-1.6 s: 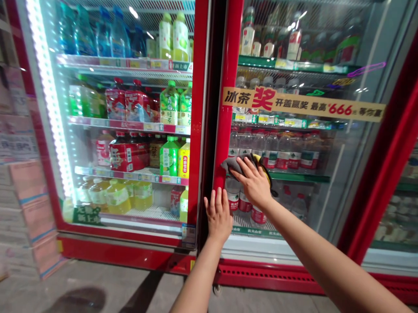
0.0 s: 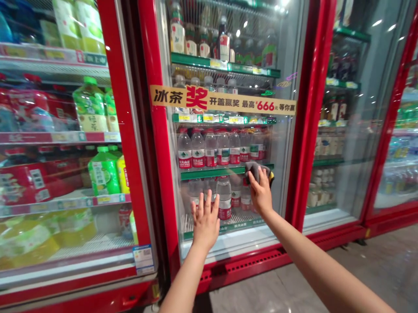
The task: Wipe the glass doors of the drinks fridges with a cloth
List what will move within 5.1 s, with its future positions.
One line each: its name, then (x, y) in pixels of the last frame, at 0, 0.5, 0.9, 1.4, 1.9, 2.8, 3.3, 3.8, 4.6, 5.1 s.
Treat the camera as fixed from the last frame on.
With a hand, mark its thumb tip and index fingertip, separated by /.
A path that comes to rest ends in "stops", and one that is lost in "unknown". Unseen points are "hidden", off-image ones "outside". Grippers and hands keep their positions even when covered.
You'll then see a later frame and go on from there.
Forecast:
gray and yellow cloth: (258, 173) (274, 172) (283, 174) (287, 174) (286, 169) (256, 174) (239, 166) (219, 165) (188, 182) (178, 172)
left hand: (218, 219)/(218, 196) (229, 218)/(231, 196) (233, 219)/(235, 198) (235, 220)/(236, 199) (232, 219)/(231, 197) (218, 219)/(216, 196) (204, 217)/(200, 195) (193, 222)/(192, 201) (187, 228)/(183, 207) (186, 227)/(184, 206)
right hand: (253, 182)/(247, 170) (270, 182)/(268, 167) (282, 185)/(282, 169) (279, 185)/(287, 168) (279, 180)/(284, 162) (249, 184)/(242, 174) (232, 178)/(225, 166) (213, 178)/(201, 166) (180, 201)/(166, 199) (173, 192)/(159, 191)

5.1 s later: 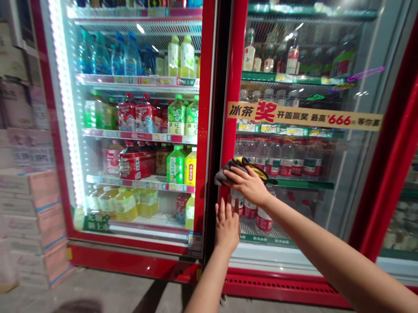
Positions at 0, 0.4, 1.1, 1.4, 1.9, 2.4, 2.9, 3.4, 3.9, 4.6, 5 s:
gray and yellow cloth: (239, 171) (237, 169) (254, 159) (271, 146) (306, 157) (335, 163) (345, 169) (358, 170) (389, 132) (389, 123) (400, 96)
left hand: (237, 221)/(238, 202) (238, 222)/(237, 204) (232, 192)/(234, 171) (238, 185)/(239, 162) (266, 186)/(269, 161) (298, 186)/(299, 162) (310, 185)/(320, 159) (305, 189)/(316, 160) (304, 188)/(313, 159) (299, 187)/(317, 158) (301, 188)/(316, 159)
right hand: (233, 188)/(223, 185) (230, 184)/(220, 181) (246, 171)/(236, 165) (264, 161)/(253, 151) (297, 169)/(287, 156) (327, 175)/(318, 160) (340, 179)/(332, 167) (366, 179)/(352, 175) (372, 145)/(368, 131) (381, 136)/(365, 126) (390, 109)/(375, 98)

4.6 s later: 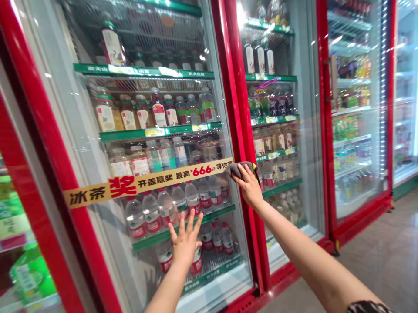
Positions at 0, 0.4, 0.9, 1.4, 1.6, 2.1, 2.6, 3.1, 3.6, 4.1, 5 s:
gray and yellow cloth: (242, 170) (240, 152) (242, 201) (235, 187) (225, 186) (220, 198) (223, 196) (219, 193) (209, 192) (193, 199) (171, 205)
left hand: (201, 244)/(203, 216) (201, 245)/(203, 215) (201, 245)/(203, 216) (201, 245)/(203, 216) (201, 244)/(203, 216) (200, 245)/(203, 216) (200, 247)/(203, 217) (170, 268)/(176, 241) (165, 275)/(171, 239) (166, 272)/(172, 239) (162, 271)/(170, 245)
right hand: (241, 181)/(230, 175) (238, 162)/(228, 154) (244, 207)/(235, 203) (232, 202)/(226, 187) (227, 199)/(217, 186) (226, 210)/(210, 203) (228, 208)/(211, 199) (217, 204)/(206, 197) (207, 205)/(196, 198) (192, 212)/(175, 207) (170, 220)/(154, 219)

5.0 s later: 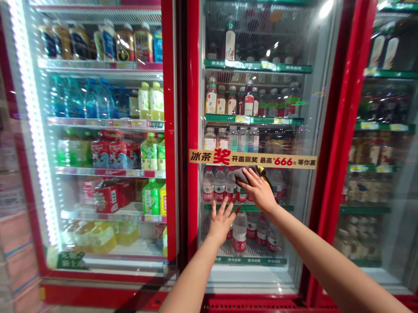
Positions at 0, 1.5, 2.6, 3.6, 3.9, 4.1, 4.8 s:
gray and yellow cloth: (250, 177) (210, 177) (202, 179) (230, 163) (241, 169) (259, 151) (282, 164)
left hand: (230, 225)/(240, 209) (200, 223)/(202, 209) (205, 223)/(203, 206) (211, 221)/(204, 199) (224, 212)/(222, 189) (237, 201)/(237, 178) (249, 197)/(252, 168)
right hand: (248, 189)/(235, 183) (205, 191)/(195, 188) (195, 191)/(187, 188) (231, 178)/(218, 169) (243, 180)/(228, 170) (257, 168)/(245, 154) (276, 173)/(272, 160)

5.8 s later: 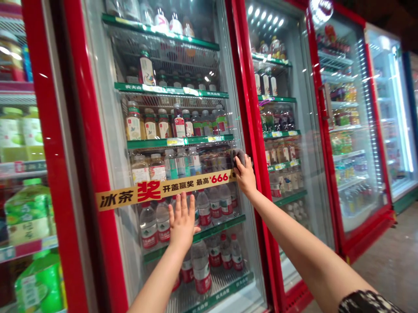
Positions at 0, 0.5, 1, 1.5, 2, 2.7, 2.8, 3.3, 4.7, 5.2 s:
gray and yellow cloth: (241, 161) (246, 157) (251, 156) (250, 169) (236, 159) (231, 164) (220, 159) (200, 166) (135, 192) (116, 181)
left hand: (198, 228)/(193, 196) (198, 227)/(193, 197) (197, 227)/(193, 197) (197, 226)/(193, 197) (197, 227)/(193, 197) (200, 234)/(194, 198) (200, 234)/(194, 198) (192, 223)/(195, 200) (166, 242)/(163, 214) (171, 248)/(160, 209)
right hand: (237, 172)/(235, 160) (247, 168)/(237, 160) (250, 167)/(241, 156) (250, 180)/(241, 171) (229, 171)/(229, 158) (221, 175)/(217, 164) (213, 172)/(209, 161) (196, 179)/(188, 170) (131, 209)/(109, 212) (111, 197)/(89, 203)

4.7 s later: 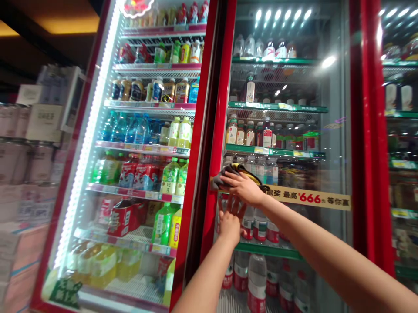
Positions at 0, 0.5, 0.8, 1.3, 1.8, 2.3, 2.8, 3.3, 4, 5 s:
gray and yellow cloth: (235, 178) (226, 166) (223, 172) (238, 166) (256, 162) (281, 158) (309, 160) (340, 165) (344, 167) (336, 146)
left hand: (244, 229)/(245, 205) (248, 237)/(248, 199) (247, 236)/(247, 200) (243, 229)/(248, 202) (241, 229)/(246, 203) (241, 230)/(248, 197) (279, 222)/(286, 188) (278, 223)/(293, 189) stops
right hand: (231, 190)/(218, 187) (222, 176)/(209, 176) (217, 183)/(207, 182) (234, 176)/(221, 172) (254, 176)/(241, 169) (281, 170)/(268, 161) (307, 173)/(296, 160) (337, 177)/(330, 161) (351, 180)/(333, 167) (327, 156)/(322, 143)

